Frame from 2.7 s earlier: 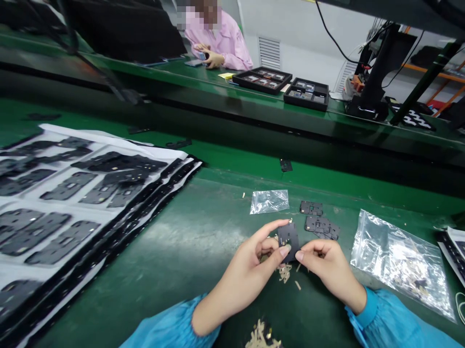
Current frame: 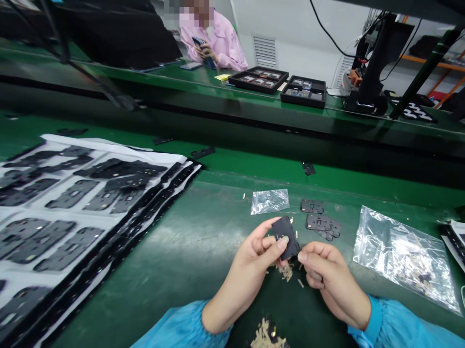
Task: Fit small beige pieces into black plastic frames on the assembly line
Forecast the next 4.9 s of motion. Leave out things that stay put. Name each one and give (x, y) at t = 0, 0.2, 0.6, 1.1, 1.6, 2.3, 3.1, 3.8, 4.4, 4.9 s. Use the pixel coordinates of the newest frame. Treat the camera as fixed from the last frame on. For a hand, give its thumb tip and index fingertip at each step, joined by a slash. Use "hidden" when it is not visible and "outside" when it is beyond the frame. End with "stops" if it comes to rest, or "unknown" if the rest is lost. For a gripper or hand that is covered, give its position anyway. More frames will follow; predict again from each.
black plastic frame: (286, 238) (286, 238) (287, 240) (297, 228) (345, 185) stops
small beige-tabbed piece: hidden hidden hidden hidden hidden hidden hidden (266, 299) (275, 293) (278, 293)
left hand: (290, 238)/(285, 220) (290, 238)/(287, 222) (294, 239)/(292, 224) (296, 237)/(286, 218) (271, 226)/(271, 227) (273, 232)/(275, 235) (269, 270)/(274, 273) (259, 294)/(259, 307) (266, 316)/(251, 341) (273, 287)/(274, 306)
right hand: (298, 253)/(302, 265) (294, 256)/(298, 264) (297, 250)/(299, 260) (306, 230)/(313, 244) (332, 186)/(338, 196) (319, 223)/(323, 221) (274, 301)/(285, 303) (267, 304)/(271, 307) (280, 296)/(279, 306) (283, 295)/(284, 302)

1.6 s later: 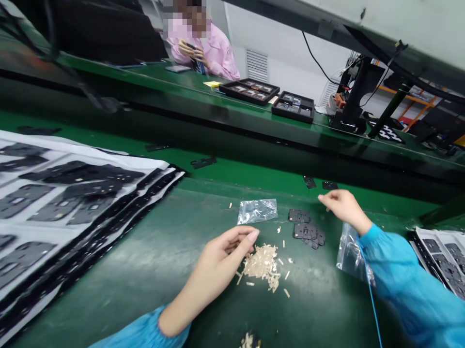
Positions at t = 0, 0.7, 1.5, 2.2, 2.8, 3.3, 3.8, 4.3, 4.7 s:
small beige-tabbed piece: hidden hidden hidden (252, 312) (260, 306) (265, 305) (273, 283) stops
left hand: (260, 236)/(259, 237) (261, 242)/(263, 245) (256, 280)/(262, 284) (245, 307)/(244, 322) (250, 332)/outside (260, 298)/(261, 318) (267, 279)/(276, 281) (265, 280)/(280, 282) (264, 286)/(278, 284)
right hand: (318, 197)/(324, 207) (306, 232)/(310, 230) (260, 313)/(271, 315) (252, 318)/(256, 321) (266, 309)/(264, 320) (269, 306)/(270, 314) (275, 281)/(276, 291) stops

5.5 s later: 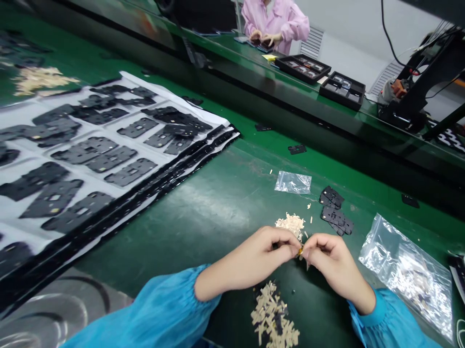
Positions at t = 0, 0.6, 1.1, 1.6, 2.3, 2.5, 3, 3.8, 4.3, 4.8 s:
black plastic frame: (333, 217) (333, 217) (333, 217) (333, 217) (333, 217) (333, 217) (333, 217) (336, 210) (313, 223) (300, 221)
small beige-tabbed piece: (300, 251) (302, 244) (300, 253) (298, 245) (304, 247) (307, 246) (315, 237) hidden hidden hidden
left hand: (293, 249)/(301, 263) (296, 251)/(298, 261) (295, 259)/(295, 270) (296, 250)/(300, 241) (304, 248)/(302, 255) (307, 245)/(303, 254) (316, 227)/(309, 238) (335, 201)/(339, 196) (317, 231)/(313, 234) (309, 224)/(307, 207)
right hand: (305, 254)/(302, 261) (310, 248)/(309, 248) (311, 245)/(309, 257) (301, 255)/(301, 256) (302, 248)/(306, 250) (304, 243)/(307, 250) (319, 236)/(319, 241) (352, 218)/(360, 192) (325, 228)/(328, 208) (329, 230)/(327, 232)

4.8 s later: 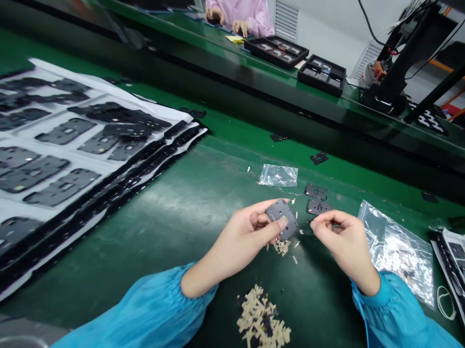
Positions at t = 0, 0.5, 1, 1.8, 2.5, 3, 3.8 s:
black plastic frame: (283, 219) (286, 227) (287, 228) (287, 231) (285, 231) (286, 230) (284, 223)
left hand: (290, 221)/(290, 203) (293, 229)/(296, 209) (292, 230)/(297, 210) (293, 232)/(299, 211) (291, 231)/(296, 211) (291, 231)/(297, 210) (284, 227)/(285, 220)
right hand: (314, 225)/(311, 227) (306, 238)/(304, 242) (305, 241)/(303, 245) (305, 242)/(302, 247) (306, 236)/(307, 238) (297, 237)/(299, 246) (306, 226)/(304, 236)

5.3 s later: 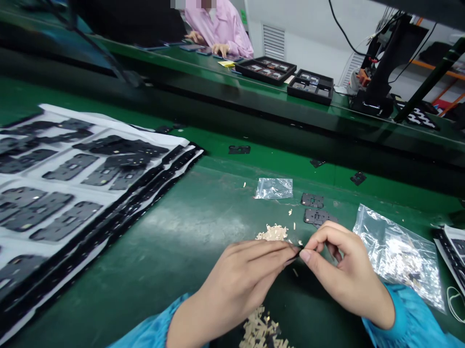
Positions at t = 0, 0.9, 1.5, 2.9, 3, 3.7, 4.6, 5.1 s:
black plastic frame: (293, 251) (292, 247) (294, 249) (368, 174) (368, 174) (368, 174) hidden hidden
black plastic frame: (358, 178) (358, 178) (358, 178) (383, 183) (384, 184) (335, 216) stops
black plastic frame: (239, 149) (239, 149) (239, 149) (263, 155) (269, 154) (309, 205) stops
small beige-tabbed piece: hidden hidden hidden hidden hidden hidden (272, 305) (263, 294)
left hand: (284, 258)/(300, 256) (272, 253)/(295, 248) (271, 257)/(294, 250) (266, 154)/(257, 152) (271, 152)/(263, 151) (278, 268)/(279, 264) (264, 327)/(262, 335) (263, 310)/(260, 324)
right hand: (305, 250)/(307, 257) (309, 245)/(312, 244) (306, 248)/(313, 256) unknown

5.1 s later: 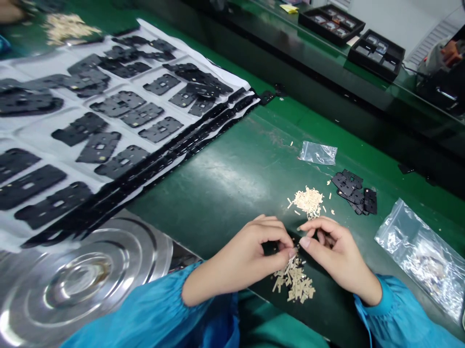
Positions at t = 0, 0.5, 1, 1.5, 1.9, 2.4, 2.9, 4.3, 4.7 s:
small beige-tabbed piece: (299, 238) (315, 222) (323, 222) (316, 220) (331, 207) (332, 202) (332, 205) (334, 211) (332, 216)
left hand: (296, 249)/(292, 259) (303, 290)/(298, 262) (308, 279)/(313, 234) (308, 225)/(317, 228) (326, 210)/(334, 212) (332, 197)/(330, 206) (330, 200)/(331, 208) (325, 209)/(333, 213) (329, 213)/(328, 224)
right hand: (298, 242)/(297, 240) (316, 226)/(319, 231) (325, 221)/(327, 227) (315, 219)/(315, 225) (332, 206)/(333, 217) (332, 204)/(328, 207) (333, 208)/(329, 213) (335, 215)/(334, 221) (334, 217)/(333, 222)

